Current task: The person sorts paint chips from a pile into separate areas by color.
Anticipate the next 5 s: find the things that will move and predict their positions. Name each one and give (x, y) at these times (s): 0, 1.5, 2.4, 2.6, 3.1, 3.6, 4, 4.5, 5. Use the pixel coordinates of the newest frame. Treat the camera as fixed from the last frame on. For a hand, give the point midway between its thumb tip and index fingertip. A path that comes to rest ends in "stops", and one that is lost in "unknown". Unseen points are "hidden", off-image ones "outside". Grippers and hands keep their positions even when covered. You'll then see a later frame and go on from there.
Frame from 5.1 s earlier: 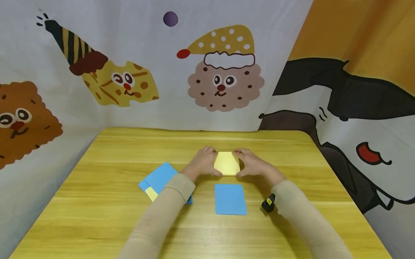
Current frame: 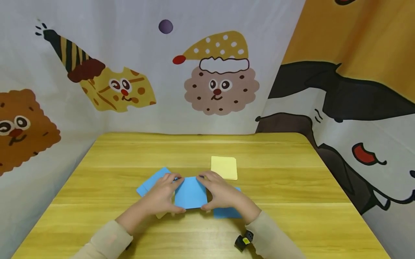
blue paint chip: (191, 193) (225, 203) (226, 204) (220, 208) stops
blue paint chip: (157, 178) (157, 178) (157, 178) (157, 178) (157, 178) (157, 178) (157, 178) (153, 190) (153, 190)
left hand: (185, 195) (221, 204) (221, 203) (215, 197) (199, 192) (169, 189) (155, 187) stops
right hand: (199, 193) (233, 204) (236, 204) (236, 200) (222, 197) (200, 191) (186, 185) (177, 181) (171, 179)

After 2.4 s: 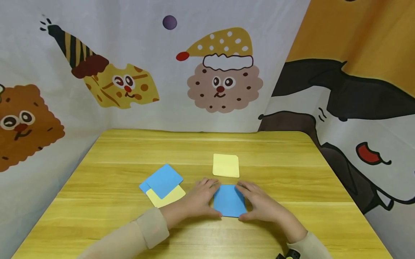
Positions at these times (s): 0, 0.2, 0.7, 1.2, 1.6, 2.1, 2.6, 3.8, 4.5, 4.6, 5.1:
blue paint chip: (165, 181) (165, 181) (165, 181) (165, 181) (165, 181) (160, 184) (161, 183) (164, 184) (167, 184) (169, 183) (185, 179)
left hand: (223, 200) (217, 194) (202, 189) (172, 186) (158, 184) (158, 185) (158, 185) (160, 188) (163, 186) (165, 186) (180, 182)
right hand: (238, 202) (238, 198) (224, 194) (202, 189) (189, 182) (179, 178) (174, 176) (173, 180) (176, 179) (178, 179) (194, 177)

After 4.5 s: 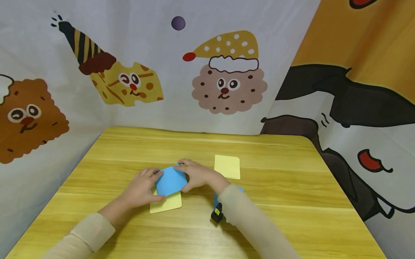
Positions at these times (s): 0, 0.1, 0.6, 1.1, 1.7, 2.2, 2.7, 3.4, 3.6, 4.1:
blue paint chip: (171, 181) (173, 181) (188, 178) (206, 173) (226, 174) (231, 191) (232, 201) stops
left hand: (165, 185) (167, 185) (181, 181) (200, 176) (220, 176) (226, 194) (227, 204) (223, 198) (216, 195) (192, 193)
right hand: (178, 179) (180, 179) (196, 177) (214, 173) (234, 175) (239, 193) (240, 204) (239, 200) (236, 198) (216, 191)

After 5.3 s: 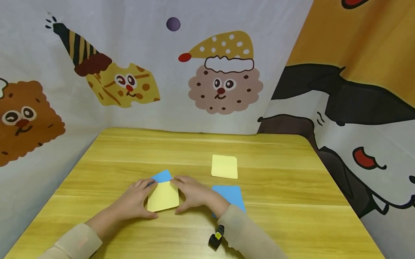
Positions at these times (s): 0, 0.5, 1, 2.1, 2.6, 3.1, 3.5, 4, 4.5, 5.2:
yellow paint chip: (163, 196) (163, 197) (174, 191) (218, 171) (223, 165) stops
left hand: (158, 199) (159, 200) (168, 194) (212, 172) (218, 166) (220, 166) (220, 167) (220, 165) (214, 169) (182, 178)
right hand: (173, 196) (171, 197) (182, 193) (226, 175) (230, 168) (231, 168) (232, 169) (231, 168) (222, 177) (200, 182)

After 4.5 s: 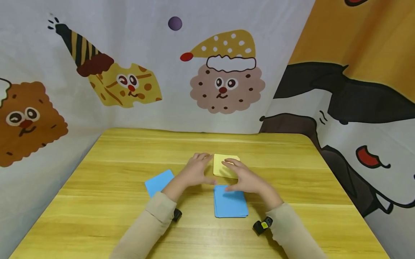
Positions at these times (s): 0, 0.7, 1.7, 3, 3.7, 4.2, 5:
blue paint chip: (159, 183) (159, 183) (159, 183) (160, 194) (162, 193) (159, 196) (167, 196)
left hand: (216, 169) (184, 178) (154, 189) (159, 193) (159, 193) (159, 195) (165, 191)
right hand: (224, 176) (202, 182) (175, 184) (170, 186) (171, 187) (170, 190) (178, 186)

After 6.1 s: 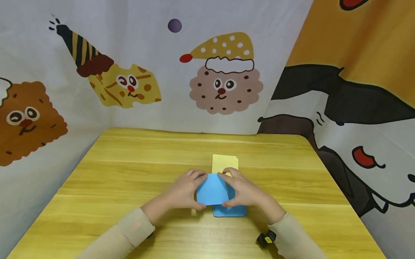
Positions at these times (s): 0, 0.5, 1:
blue paint chip: (212, 189) (226, 197) (229, 201)
left hand: (208, 191) (222, 199) (226, 203)
right hand: (220, 190) (233, 197) (237, 202)

